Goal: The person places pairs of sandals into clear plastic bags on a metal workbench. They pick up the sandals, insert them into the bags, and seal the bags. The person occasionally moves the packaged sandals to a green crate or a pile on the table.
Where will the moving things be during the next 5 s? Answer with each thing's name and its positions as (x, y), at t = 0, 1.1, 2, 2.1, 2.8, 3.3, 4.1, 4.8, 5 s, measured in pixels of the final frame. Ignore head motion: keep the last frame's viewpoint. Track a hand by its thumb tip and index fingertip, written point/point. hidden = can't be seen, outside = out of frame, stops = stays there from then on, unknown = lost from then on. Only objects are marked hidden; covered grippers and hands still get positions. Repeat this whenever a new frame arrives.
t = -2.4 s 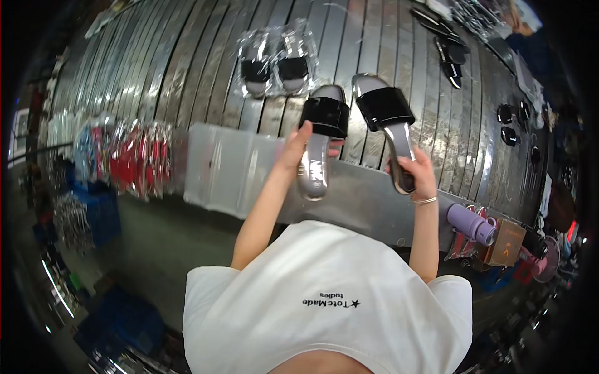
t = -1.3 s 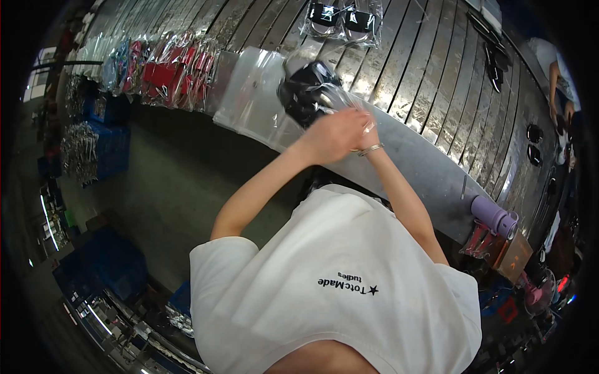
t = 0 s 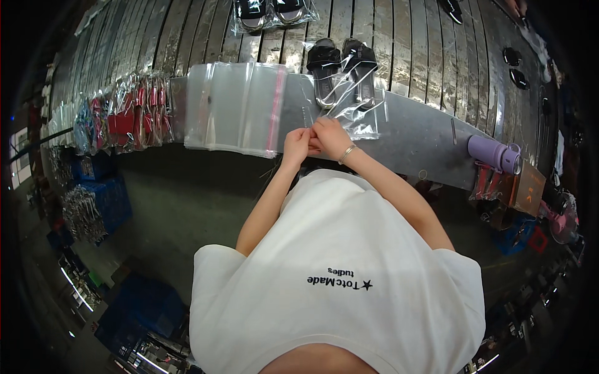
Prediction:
black slide sandal: (325, 73) (318, 83) (251, 2) stops
black slide sandal: (361, 73) (354, 88) outside stops
clear plastic bag: (344, 89) (332, 90) (268, 2) stops
black slide sandal: (451, 9) (451, 9) outside outside (420, 14) (321, 107) (293, 118) (282, 46) (311, 28)
black slide sandal: outside outside outside outside outside (365, 104) (309, 99) (330, 31) (352, 16)
clear plastic bag: hidden hidden hidden hidden hidden hidden (235, 109) (293, 16) (327, 24)
left hand: (309, 129)/(317, 135) (292, 107)/(292, 111) (219, 26)/(219, 25) (218, 24)/(216, 22) (241, 38)/(242, 33) (320, 89)/(326, 94) (241, 99)/(239, 97) (310, 92)/(302, 78) (310, 95)/(319, 92)
right hand: (313, 142)/(314, 134) (370, 117)/(369, 115) outside/(451, 5) outside/(449, 3) (430, 9)/(440, 8) (376, 114)/(393, 90) (308, 129)/(323, 109) (314, 58)/(325, 58) (339, 46)/(354, 40)

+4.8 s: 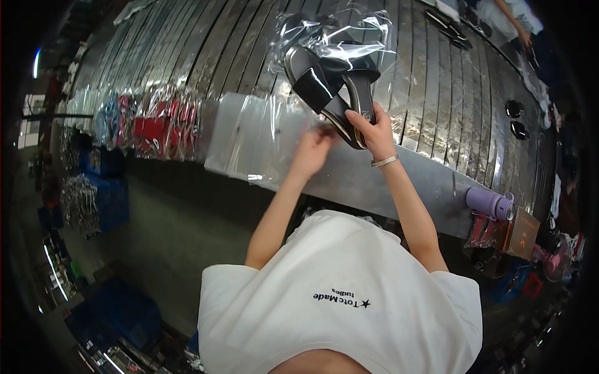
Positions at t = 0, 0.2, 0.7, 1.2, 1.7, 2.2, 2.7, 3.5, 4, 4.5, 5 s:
black slide sandal: (320, 93) (349, 82) (362, 99) (352, 124) (348, 127) (347, 130) (331, 91) (306, 38) (290, 35) stops
black slide sandal: (360, 86) (381, 75) (403, 109) (382, 131) (379, 134) (378, 138) (378, 72) (330, 40) (323, 36) stops
clear plastic bag: (337, 70) (362, 83) (381, 108) (361, 143) (358, 155) (361, 138) (368, 76) (317, 39) (307, 37) stops
black slide sandal: (446, 31) (446, 31) (446, 31) (446, 31) (446, 31) (446, 31) (446, 31) (444, 29) (424, 93) (375, 172) (365, 177)
black slide sandal: (455, 27) (455, 27) (455, 27) (455, 27) (455, 27) (455, 27) (455, 27) (455, 32) (465, 119) (408, 185) (379, 169)
left hand: (338, 139)/(333, 125) (339, 142)/(345, 140) (352, 181)/(360, 161) (341, 161)/(345, 161) (321, 173)/(327, 178) (332, 151)/(330, 157) (360, 66)/(361, 54) (310, 30)/(309, 19) (358, 67)/(370, 68) (383, 164)/(377, 157) (351, 129)/(350, 126)
right hand: (348, 111)/(355, 111) (369, 103)/(381, 99) (380, 125)/(386, 130) (370, 162)/(388, 147) (381, 225)/(384, 224) (391, 166)/(388, 164) (373, 76)/(377, 62) (451, 25)/(461, 37) (465, 116)/(464, 95) (396, 198)/(406, 197) (376, 187)/(389, 185)

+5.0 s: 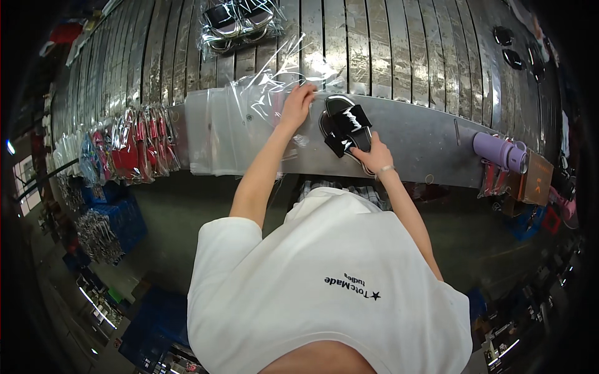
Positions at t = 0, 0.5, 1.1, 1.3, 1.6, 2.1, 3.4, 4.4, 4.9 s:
black slide sandal: (339, 138) (389, 131) (355, 140) (374, 129) (414, 75) (390, 124) (381, 94) (381, 94) (392, 74)
black slide sandal: (352, 127) (417, 122) (372, 121) (388, 111) (449, 65) (416, 118) (416, 97) (416, 97) (424, 77)
clear plastic bag: (285, 92) (300, 100) (339, 121) (378, 113) (443, 77) (408, 130) (418, 133) (424, 123) (425, 75)
left hand: (310, 92)/(309, 88) (336, 106)/(333, 98) (354, 110)/(355, 105) (382, 111)/(386, 103) (414, 148)/(417, 136) (374, 154)/(376, 166) (381, 165)/(388, 168) (388, 163)/(396, 156) (393, 80)/(396, 89)
right hand: (353, 148)/(369, 141) (395, 147)/(405, 144) (363, 151)/(371, 140) (379, 133)/(386, 126) (433, 98)/(435, 97) (405, 127)/(406, 129) (393, 176)/(398, 170) (456, 171)/(455, 163) (446, 80)/(444, 93)

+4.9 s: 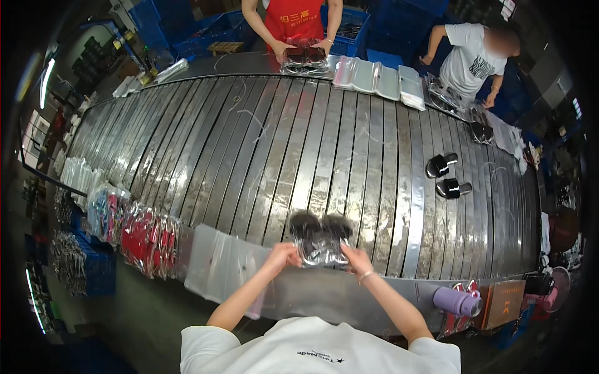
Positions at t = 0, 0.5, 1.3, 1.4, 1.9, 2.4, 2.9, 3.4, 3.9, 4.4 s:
black slide sandal: (308, 237) (323, 123) hidden hidden hidden hidden hidden hidden hidden hidden
black slide sandal: (337, 238) (344, 122) hidden hidden hidden hidden hidden hidden hidden hidden
clear plastic bag: (321, 241) (329, 122) hidden hidden hidden hidden hidden hidden hidden hidden
stack of clear plastic bags: (226, 268) (226, 268) (252, 265) (257, 265) (274, 270) (284, 268) (287, 275) (265, 275) (324, 106) (364, 67)
left hand: (294, 246)/(296, 252) (242, 246)/(238, 241) (255, 280)/(251, 277) (245, 278)/(241, 276) (211, 291)/(203, 287) (231, 286)/(216, 279) (234, 304)/(240, 299) (218, 299)/(208, 293) (286, 108)/(276, 99) (281, 286)/(280, 278)
right hand: (343, 243)/(343, 253) (335, 129)/(337, 136) (280, 252)/(275, 232) (275, 256)/(269, 235) (284, 255)/(288, 249) (249, 248)/(249, 239) (246, 245)/(256, 231) (258, 246)/(258, 237) (366, 103)/(367, 100) (400, 55)/(403, 59)

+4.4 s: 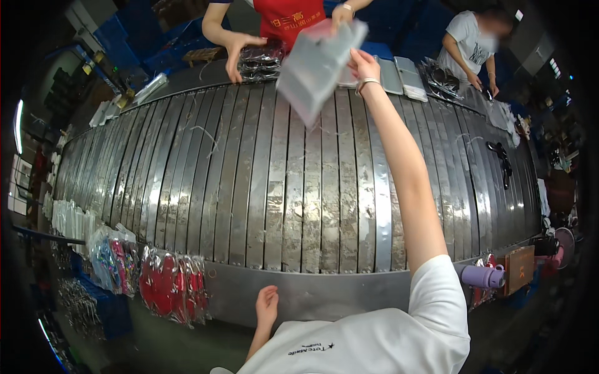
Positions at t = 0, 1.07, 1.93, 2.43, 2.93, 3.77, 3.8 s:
left hand: (276, 294)/(273, 286) outside outside outside unknown

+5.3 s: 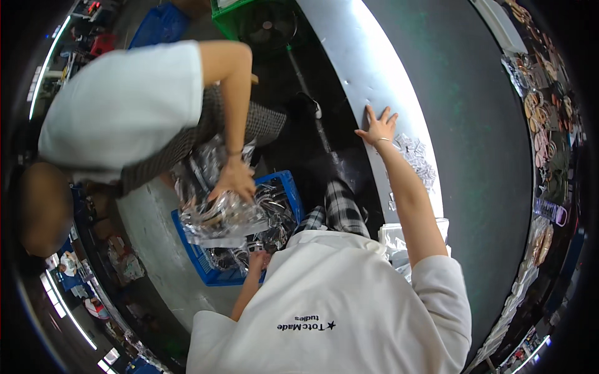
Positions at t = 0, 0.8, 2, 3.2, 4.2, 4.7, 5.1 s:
wooden stool: (230, 104) (230, 104) (230, 103) (221, 89) outside outside hidden
left hand: (266, 251)/(267, 251) (261, 137)/(262, 136) (228, 141)/(220, 137) (260, 103)/(263, 102) outside outside outside
right hand: (360, 133)/(371, 106) (367, 146)/(373, 118) (325, 49)/(321, 46) (384, 108)/(391, 109) (412, 181)/(410, 199) (404, 169)/(408, 192) (409, 196)/(414, 214)

